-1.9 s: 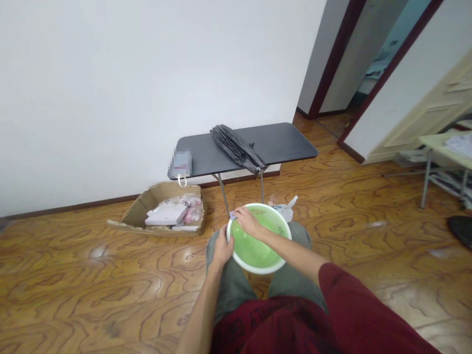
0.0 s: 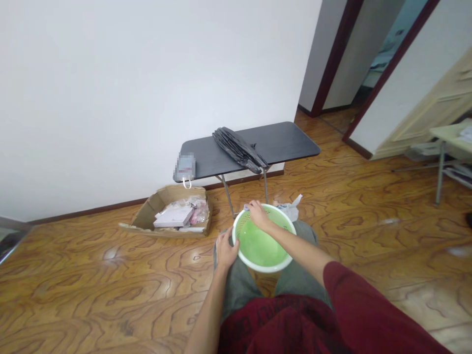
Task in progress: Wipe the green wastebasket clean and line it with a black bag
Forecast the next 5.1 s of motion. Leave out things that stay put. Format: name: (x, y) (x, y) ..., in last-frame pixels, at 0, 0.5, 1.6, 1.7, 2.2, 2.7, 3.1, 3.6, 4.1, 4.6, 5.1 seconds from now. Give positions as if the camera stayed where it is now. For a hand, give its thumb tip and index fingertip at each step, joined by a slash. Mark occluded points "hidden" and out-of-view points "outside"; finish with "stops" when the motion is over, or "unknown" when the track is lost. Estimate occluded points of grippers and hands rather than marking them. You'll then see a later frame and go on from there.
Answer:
small purple-gray cloth: (247, 207) hidden (236, 256) (235, 250) (232, 241) (242, 249) (234, 240) (240, 254) (265, 267) (263, 273) (265, 272)
left hand: (235, 239)/(233, 227) (235, 237)/(232, 226) (230, 231)/(234, 228) (228, 229)/(234, 228) (224, 227)/(234, 230) (227, 228)/(235, 230) (225, 228)/(234, 233) (229, 229)/(235, 231) (235, 233)/(233, 229) stops

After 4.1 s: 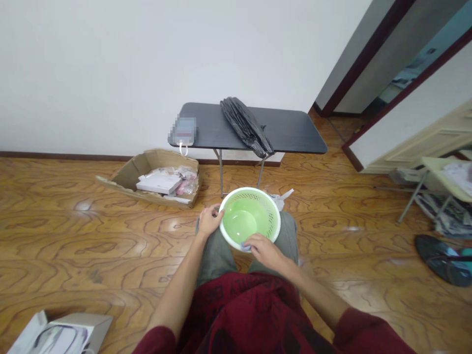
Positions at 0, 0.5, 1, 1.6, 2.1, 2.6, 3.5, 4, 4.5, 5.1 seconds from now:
small purple-gray cloth: (246, 247) (243, 252) (246, 252) (254, 249) (257, 248) (264, 245) (256, 248) (276, 223) (274, 218) (283, 215)
right hand: (252, 246)/(243, 248) (252, 254)/(240, 252) (253, 256)/(242, 250) (259, 251)/(250, 247) (262, 249)/(252, 246) (268, 246)/(259, 243) (261, 249)/(251, 246) (281, 224)/(272, 225) (278, 219)/(271, 217) (283, 216)/(280, 212)

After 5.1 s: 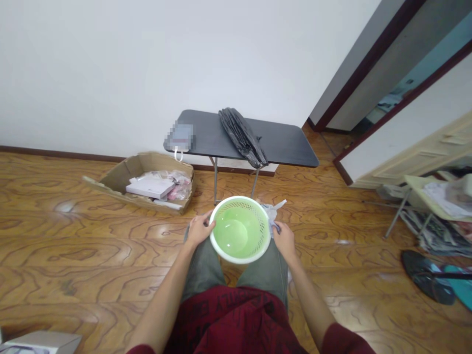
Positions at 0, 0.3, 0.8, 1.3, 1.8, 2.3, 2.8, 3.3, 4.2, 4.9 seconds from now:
small purple-gray cloth: (275, 226) (269, 230) (267, 211) (240, 196) (231, 197) (216, 206) (258, 203) (259, 204) (235, 196) (225, 211)
right hand: (275, 227)/(272, 223) (272, 232)/(267, 227) (270, 214)/(266, 210) (243, 197)/(238, 195) (237, 201)/(230, 198) (222, 205)/(218, 206) (265, 206)/(257, 202) (264, 208)/(257, 204) (240, 198)/(234, 197) (227, 213)/(226, 210)

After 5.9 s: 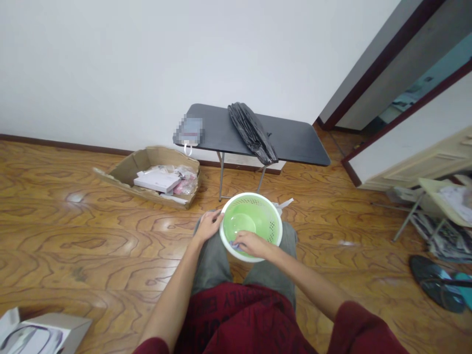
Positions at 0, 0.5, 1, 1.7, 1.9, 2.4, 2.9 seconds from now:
small purple-gray cloth: (235, 244) (253, 253) (272, 222) (267, 198) (260, 193) (262, 193) (238, 192)
right hand: (239, 243)/(232, 246) (258, 253)/(250, 257) (277, 224)/(271, 227) (271, 201)/(264, 199) (264, 194)/(257, 193) (265, 193)/(258, 194) (243, 192)/(237, 193)

